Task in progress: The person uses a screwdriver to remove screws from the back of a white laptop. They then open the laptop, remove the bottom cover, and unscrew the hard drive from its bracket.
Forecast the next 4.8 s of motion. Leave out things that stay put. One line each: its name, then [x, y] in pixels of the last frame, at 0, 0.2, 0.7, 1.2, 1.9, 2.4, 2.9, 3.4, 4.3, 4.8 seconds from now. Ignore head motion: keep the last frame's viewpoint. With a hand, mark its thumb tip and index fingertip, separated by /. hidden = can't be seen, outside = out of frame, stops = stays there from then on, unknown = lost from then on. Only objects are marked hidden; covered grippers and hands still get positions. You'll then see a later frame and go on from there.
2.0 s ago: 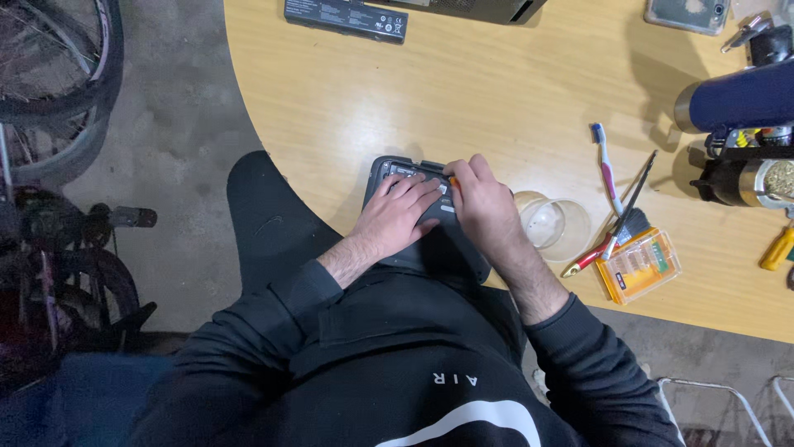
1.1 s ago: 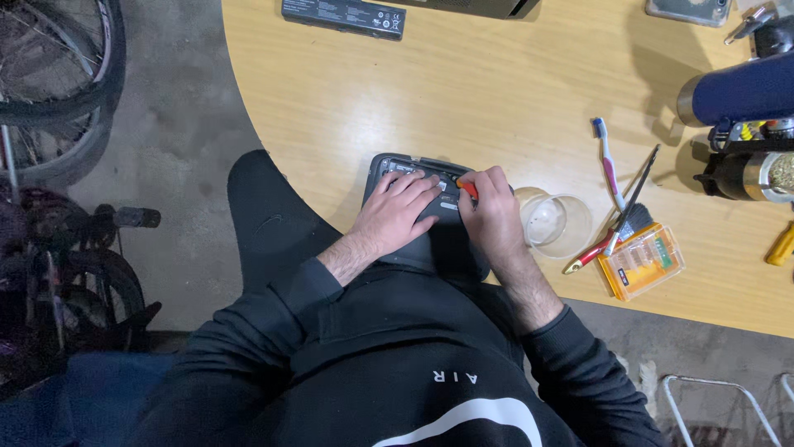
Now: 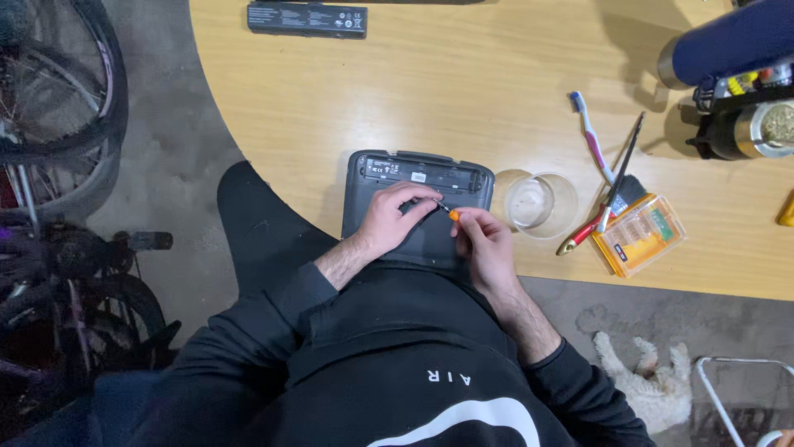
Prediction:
small orange-red screwdriver: [455, 216] [460, 223] [475, 255] [462, 250] [463, 190] [461, 191] [446, 177] stops
left hand: [437, 204]/[440, 195] [441, 205]/[444, 202] [526, 216]/[525, 213] [450, 193]/[465, 187] [431, 222]/[432, 191] stops
right hand: [463, 215]/[455, 211] [468, 222]/[460, 218] [461, 245]/[457, 246] [461, 245]/[458, 245] [454, 190]/[458, 183] [454, 190]/[457, 186] [441, 166]/[445, 158] [443, 186]/[437, 162] [444, 174]/[442, 162] [441, 182]/[446, 146]

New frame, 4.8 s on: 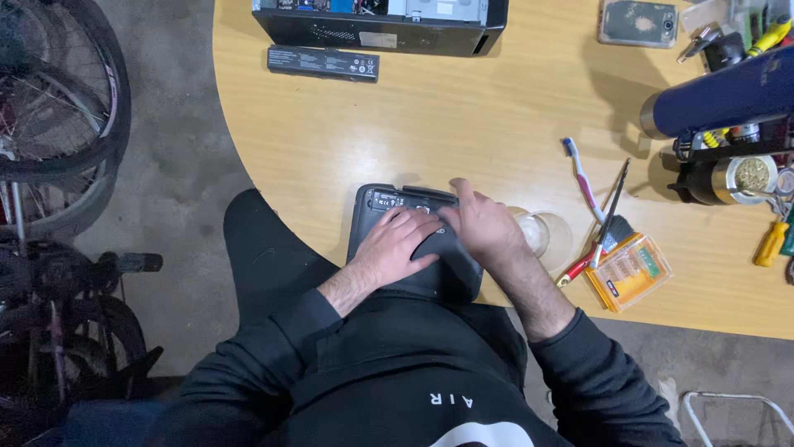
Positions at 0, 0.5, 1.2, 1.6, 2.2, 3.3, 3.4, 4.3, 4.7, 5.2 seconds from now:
small orange-red screwdriver: [454, 210] [456, 212] [465, 248] [460, 250] [459, 275] [452, 246] [442, 226] [399, 200] [384, 199] [376, 199]
left hand: [438, 255]/[439, 223] [437, 256]/[439, 225] [433, 239]/[435, 223] [434, 233]/[436, 223] [464, 237]/[464, 236] [402, 253]/[403, 249] [390, 258]/[392, 233] [390, 264]/[385, 227] stops
right hand: [446, 218]/[451, 184] [455, 215]/[452, 198] [454, 251]/[457, 235] [449, 253]/[451, 236] [448, 271]/[451, 259] [440, 246]/[446, 234] [429, 232]/[443, 212] [388, 204]/[394, 197] [369, 197]/[387, 191] [378, 200]/[378, 193]

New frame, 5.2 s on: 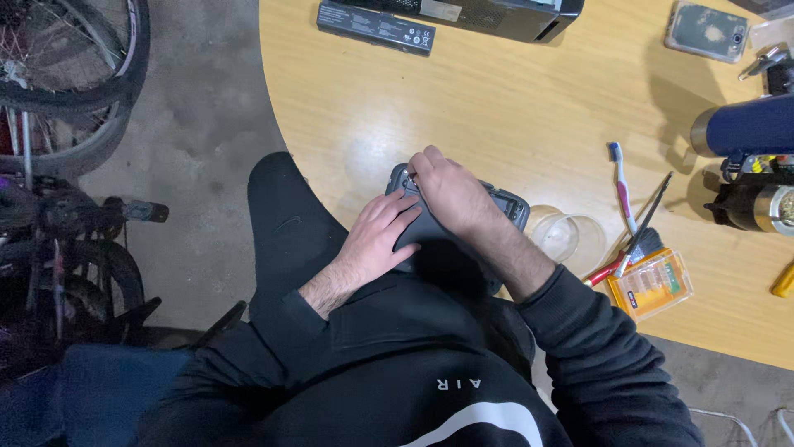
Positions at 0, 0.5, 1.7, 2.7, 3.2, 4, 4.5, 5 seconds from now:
small orange-red screwdriver: [416, 179] [417, 177] [421, 179] [419, 179] [460, 210] [486, 246] [486, 247] [483, 273]
left hand: [417, 245]/[420, 208] [416, 245]/[421, 207] [418, 245]/[421, 208] [418, 245]/[421, 207] [423, 232]/[419, 208] [455, 226]/[457, 223] [455, 230]/[459, 224] [491, 236]/[490, 233]
right hand: [418, 180]/[420, 172] [411, 182]/[417, 164] [417, 194]/[416, 170] [414, 189]/[420, 170] [452, 214]/[450, 200] [478, 247]/[481, 235] [478, 248]/[480, 236] [476, 267]/[476, 259]

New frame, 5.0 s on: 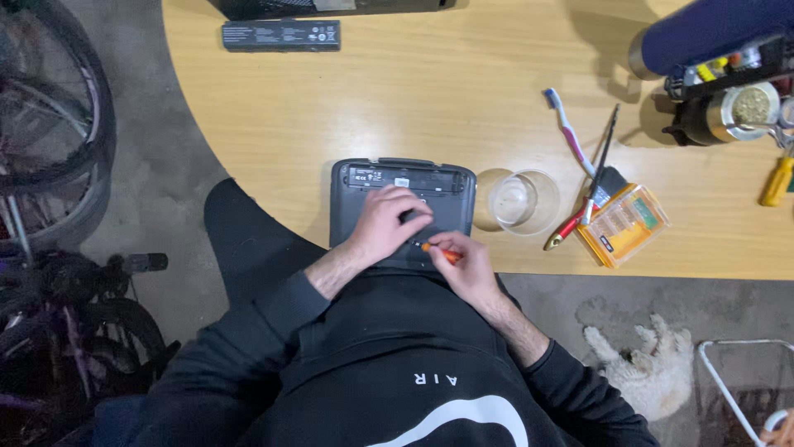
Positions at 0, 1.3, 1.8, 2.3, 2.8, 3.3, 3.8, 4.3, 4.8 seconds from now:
dark grey laptop: [402, 217] [400, 217] [398, 216] [383, 197] stops
small orange-red screwdriver: [438, 252] [443, 244] [479, 251] [469, 239] [480, 250] [469, 247] [459, 235] stops
left hand: [430, 213]/[429, 211] [381, 231]/[369, 230] [356, 233]/[324, 183] [350, 219]/[327, 177] [438, 249]/[459, 203] stops
right hand: [430, 248]/[428, 239] [440, 247]/[439, 242] [482, 254]/[475, 253] [470, 244]/[470, 240] [468, 250]/[477, 242] [459, 247]/[462, 243] [457, 245]/[461, 237] [450, 238]/[458, 231] [455, 251]/[462, 229]

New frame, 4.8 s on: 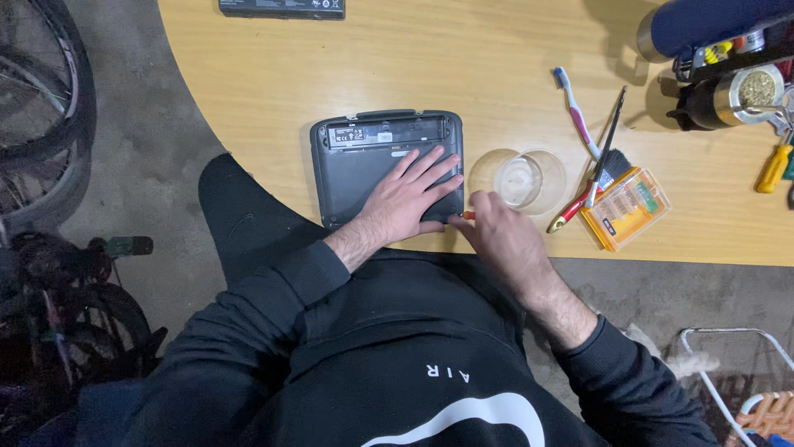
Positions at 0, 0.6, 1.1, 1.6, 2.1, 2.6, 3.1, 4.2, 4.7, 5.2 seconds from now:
small orange-red screwdriver: [469, 215] [469, 215] [468, 216] [467, 217] [467, 215] [484, 224] [493, 228] [500, 254] [475, 234] [477, 226]
left hand: [441, 230]/[464, 179] [442, 232]/[464, 179] [443, 231]/[466, 179] [441, 231]/[463, 179] [443, 230]/[464, 178] [442, 231]/[465, 178] [457, 219]/[461, 193] [511, 196]/[511, 185] [399, 216]/[406, 172] [407, 227]/[399, 171]
right hand: [462, 232]/[470, 210] [467, 225]/[463, 209] [466, 220]/[474, 209] [467, 227]/[463, 210] [466, 219]/[465, 208] [479, 230]/[476, 223] [485, 232]/[498, 232] [491, 255]/[500, 256] [472, 233]/[478, 231] [471, 226]/[475, 225]

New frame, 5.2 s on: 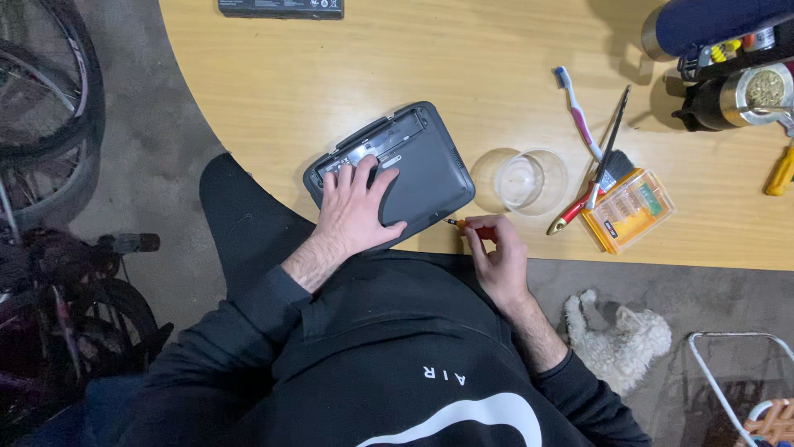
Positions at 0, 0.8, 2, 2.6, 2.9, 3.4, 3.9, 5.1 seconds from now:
small orange-red screwdriver: [473, 227] [471, 204] [455, 194] [434, 211] stops
left hand: [403, 227]/[395, 171] [435, 211]/[434, 169] [431, 216]/[430, 171] [410, 227]/[417, 186] [415, 224]/[420, 187] stops
right hand: [467, 227]/[471, 225] [463, 205]/[465, 202] [451, 196]/[454, 186] [431, 215]/[426, 202] [429, 213]/[427, 196] [428, 213]/[442, 197] [432, 216]/[428, 204] [425, 220]/[434, 199]

